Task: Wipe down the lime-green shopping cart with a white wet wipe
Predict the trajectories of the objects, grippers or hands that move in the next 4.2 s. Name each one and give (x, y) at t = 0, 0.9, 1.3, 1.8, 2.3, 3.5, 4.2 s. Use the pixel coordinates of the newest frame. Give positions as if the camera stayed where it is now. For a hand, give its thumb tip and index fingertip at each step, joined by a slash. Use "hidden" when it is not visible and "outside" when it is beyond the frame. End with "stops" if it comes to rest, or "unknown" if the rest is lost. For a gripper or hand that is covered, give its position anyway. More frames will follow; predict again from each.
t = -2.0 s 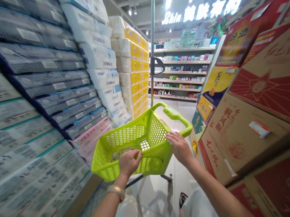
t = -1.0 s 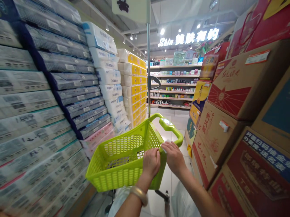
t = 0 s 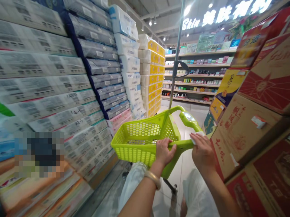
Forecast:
lime-green shopping cart: (150, 142) (147, 151) (146, 154) (144, 160) (143, 161) (144, 161) (153, 159)
white wet wipe: (194, 138) (188, 157) (197, 160) (196, 179) (203, 179) (192, 196) (193, 181)
left hand: (174, 145)/(173, 145) (168, 149)/(166, 155) (164, 154)/(161, 162) (162, 160)/(158, 168) (160, 163)/(157, 171) (157, 164)/(151, 174) (153, 152)/(156, 151)
right hand: (193, 144)/(184, 135) (196, 161)/(184, 153) (205, 167)/(194, 155) (202, 184)/(193, 174) (205, 185)/(197, 177) (198, 199)/(184, 189) (200, 190)/(187, 180)

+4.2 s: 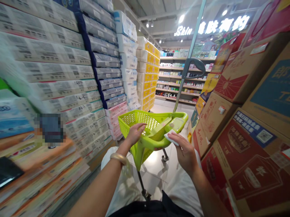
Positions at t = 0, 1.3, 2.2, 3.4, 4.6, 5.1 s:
lime-green shopping cart: (146, 131) (153, 129) stops
white wet wipe: (171, 137) (166, 132) (164, 125) (162, 135) (171, 130) (169, 131)
left hand: (146, 126)/(148, 127) (162, 146)/(154, 142) (160, 145)/(152, 142) (158, 144)/(151, 141) stops
right hand: (175, 142)/(167, 136) (172, 136)/(164, 130) (166, 125)/(161, 125) (169, 139)/(161, 132) (174, 135)/(168, 129) (174, 138)/(167, 131)

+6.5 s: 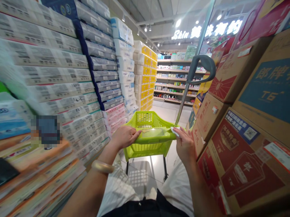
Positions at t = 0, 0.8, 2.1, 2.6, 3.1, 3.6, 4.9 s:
white wet wipe: (175, 131) (172, 133) (177, 133) (170, 134) (170, 131) (162, 138) (162, 145)
left hand: (141, 131)/(134, 141) (167, 143)/(161, 131) (162, 145)/(158, 132) (161, 134)/(156, 128) (153, 128)/(152, 126) (161, 140)/(152, 138) (154, 144)/(148, 146)
right hand: (176, 135)/(170, 130) (174, 137)/(167, 132) (178, 135)/(172, 132) (176, 137)/(170, 133) (173, 135)/(169, 131) (163, 140)/(159, 136) (162, 148)/(160, 141)

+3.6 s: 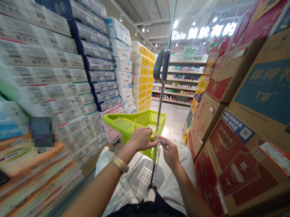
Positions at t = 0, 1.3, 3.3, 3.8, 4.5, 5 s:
lime-green shopping cart: (141, 130) (145, 133) hidden hidden (147, 136) (146, 135)
white wet wipe: (160, 139) (160, 146) (149, 141) (148, 142) (148, 142) (145, 142)
left hand: (159, 141)/(151, 139) (152, 145)/(146, 148) unknown
right hand: (161, 141)/(157, 137) (161, 149)/(159, 142) (150, 150)/(147, 144) (147, 153)/(142, 151) (152, 147)/(144, 139) (150, 148)/(141, 140)

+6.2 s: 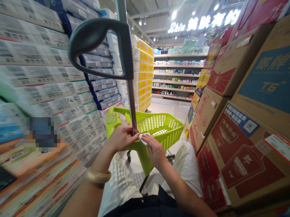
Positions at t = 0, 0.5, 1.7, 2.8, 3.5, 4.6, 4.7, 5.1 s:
white wet wipe: (143, 139) (144, 140) (154, 139) (151, 143) stops
left hand: (139, 134)/(138, 136) (133, 134)/(131, 139) (147, 145)/(144, 146) (146, 146)/(145, 142) (147, 146)/(145, 147) stops
right hand: (149, 144)/(140, 137) (149, 145)/(141, 138) (158, 144)/(150, 139) (156, 146)/(148, 140) stops

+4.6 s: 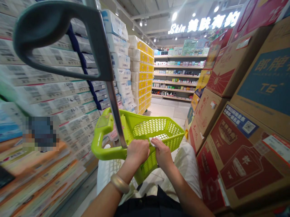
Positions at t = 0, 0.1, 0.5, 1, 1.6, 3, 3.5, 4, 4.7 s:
white wet wipe: (152, 141) (150, 142) (150, 142) (152, 142) (157, 142) (158, 143) (155, 145) (154, 145) (160, 142)
left hand: (147, 147)/(145, 147) (146, 147)/(145, 147) (147, 147)/(145, 148) (145, 147)/(143, 148) (139, 145)/(133, 149) (150, 146)/(147, 149) stops
right hand: (157, 146)/(150, 141) (156, 147)/(147, 142) (156, 147)/(148, 142) (157, 147)/(149, 141) (160, 147)/(153, 141) (161, 148)/(154, 142) (159, 150)/(152, 145) (159, 150)/(151, 145) (164, 148)/(157, 142)

